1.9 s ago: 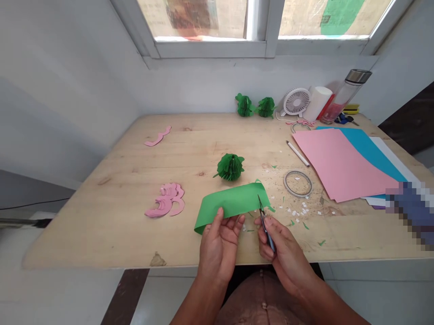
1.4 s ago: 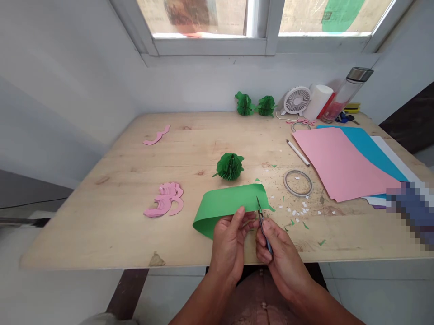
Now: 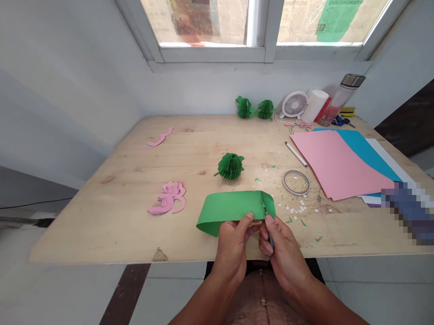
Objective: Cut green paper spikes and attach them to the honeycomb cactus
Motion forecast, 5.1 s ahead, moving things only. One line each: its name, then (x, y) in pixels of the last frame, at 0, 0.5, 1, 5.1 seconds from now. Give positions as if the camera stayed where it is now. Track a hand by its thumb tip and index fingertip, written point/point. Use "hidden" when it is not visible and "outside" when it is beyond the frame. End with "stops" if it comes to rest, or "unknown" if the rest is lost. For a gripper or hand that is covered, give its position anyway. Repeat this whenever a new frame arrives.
long green paper strip: (233, 207) (234, 210) (235, 211) (157, 115)
left hand: (258, 214)/(259, 221) (262, 219)/(263, 230) (262, 221)/(263, 226) (155, 122)/(150, 117)

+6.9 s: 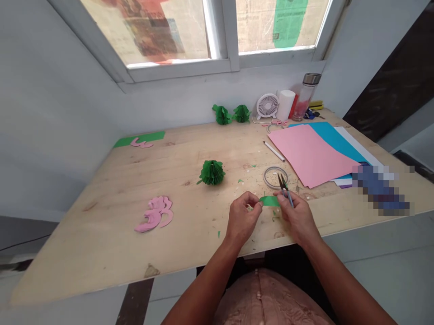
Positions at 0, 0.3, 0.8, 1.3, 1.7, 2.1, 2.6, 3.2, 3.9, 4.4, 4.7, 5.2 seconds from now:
blue-handled thread snips: (285, 190) (275, 191) (267, 206) (252, 222) (251, 219) (250, 214) (249, 212) (250, 214) (259, 204) (256, 205) (254, 217) (249, 224)
small green paper piece: (269, 200) (258, 203) (240, 196) (240, 195) (242, 198) (241, 199) (240, 200) (236, 203) (242, 211) (241, 213) (234, 208) (236, 208)
left hand: (260, 204)/(259, 209) (255, 205)/(251, 206) (240, 197)/(236, 203) (240, 197)/(235, 202) (244, 198)/(240, 205) (245, 199)/(239, 206) (246, 200)/(240, 205) (241, 203)/(239, 209) (247, 212)/(242, 219) (243, 210)/(239, 217) (237, 205)/(234, 212) (241, 205)/(237, 213)
right hand: (278, 195)/(275, 197) (264, 199)/(267, 204) (272, 199)/(258, 209) (251, 216)/(250, 230) (250, 213)/(253, 231) (250, 212)/(254, 228) (251, 211)/(253, 224) (251, 212)/(247, 223) (252, 213)/(252, 215) (245, 214)/(252, 217) (258, 211)/(245, 222) (249, 218)/(244, 229)

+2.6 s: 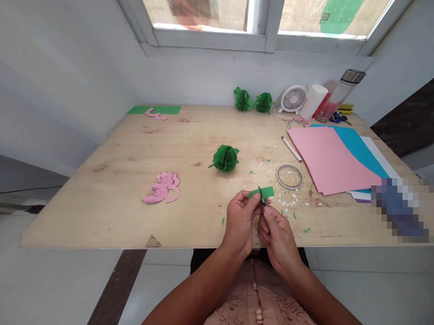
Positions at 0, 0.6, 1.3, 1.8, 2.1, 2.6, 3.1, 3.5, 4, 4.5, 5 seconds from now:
blue-handled thread snips: (263, 208) (263, 210) (274, 203) (271, 203) (267, 214) (262, 220) (261, 219) (261, 219) stops
small green paper piece: (257, 194) (252, 196) (256, 206) (255, 207) (249, 201) stops
left hand: (264, 196)/(255, 199) (257, 198)/(253, 202) (263, 208)/(256, 214) (258, 204)/(252, 211) (253, 199)/(248, 205) (258, 200)/(251, 206) stops
right hand: (266, 207)/(264, 221) (265, 209)/(258, 218) (266, 210)/(264, 211) (259, 209)/(263, 214) (273, 209)/(257, 217) (263, 214)/(255, 223) (264, 214)/(255, 223) (263, 215)/(254, 224) stops

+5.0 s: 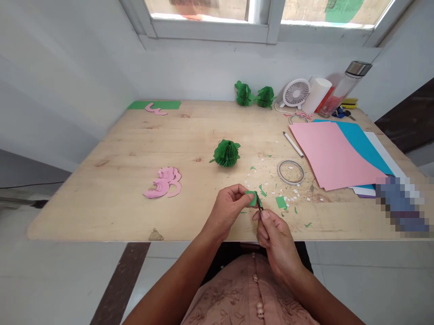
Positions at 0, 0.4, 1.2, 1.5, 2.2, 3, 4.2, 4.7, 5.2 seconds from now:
blue-handled thread snips: (260, 210) (259, 209) (267, 201) (270, 196) (273, 195) (266, 207) (261, 205) (260, 207) (261, 209)
small green paper piece: (252, 198) (250, 198) (257, 204) (257, 203) (258, 195) (258, 189) (253, 188) (251, 190) (252, 194)
left hand: (258, 195)/(251, 202) (256, 196)/(249, 201) (260, 202)/(255, 206) (260, 201)/(255, 206) (258, 196)/(254, 200) (259, 189)/(255, 193) (254, 187)/(248, 190) (254, 188)/(248, 192) (255, 192)/(248, 196)
right hand: (263, 209)/(256, 221) (262, 212)/(255, 224) (257, 209)/(259, 214) (263, 203)/(262, 205) (262, 199)/(266, 203) (270, 203)/(257, 210) (265, 202)/(253, 211) (263, 205)/(254, 216) (264, 207)/(253, 216)

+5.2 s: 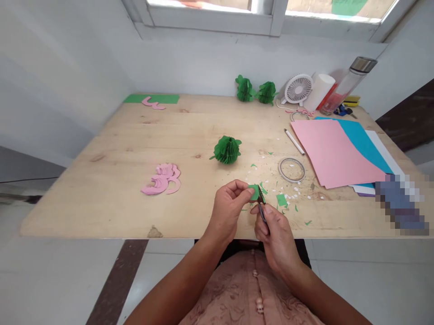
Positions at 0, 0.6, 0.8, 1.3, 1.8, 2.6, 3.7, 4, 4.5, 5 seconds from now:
blue-handled thread snips: (262, 207) (262, 207) (262, 206) (274, 199) (264, 210) (264, 210) (265, 209) (264, 209) (263, 205) (262, 205)
right hand: (266, 205)/(254, 214) (266, 205)/(255, 215) (265, 206)/(255, 216) (277, 196)/(264, 202) (264, 207)/(255, 213) (265, 207)/(261, 221) (266, 206)/(264, 223) (265, 207)/(263, 222) (263, 206)/(260, 221) (262, 208)/(255, 218)

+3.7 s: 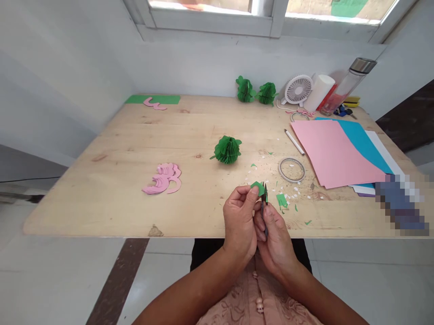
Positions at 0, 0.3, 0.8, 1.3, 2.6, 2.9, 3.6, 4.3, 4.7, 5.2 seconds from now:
blue-handled thread snips: (264, 209) (264, 209) (262, 204) (261, 204) (272, 194) (268, 204) (264, 208) stops
small green paper piece: (258, 189) (257, 189) (255, 189) (254, 190) (255, 198) (250, 194) (255, 192) stops
left hand: (259, 188)/(256, 196) (260, 188)/(253, 194) (258, 188)/(251, 193) (257, 188)/(251, 193) (260, 199)/(256, 202) (254, 193)/(250, 197) (259, 191)/(254, 197) stops
right hand: (266, 205)/(263, 222) (265, 206)/(262, 222) (263, 206)/(260, 220) (262, 207)/(255, 217) (261, 198)/(264, 205) (269, 200)/(258, 208) (266, 204)/(254, 212) (265, 205)/(255, 214) (266, 205)/(256, 214) (265, 205)/(257, 217)

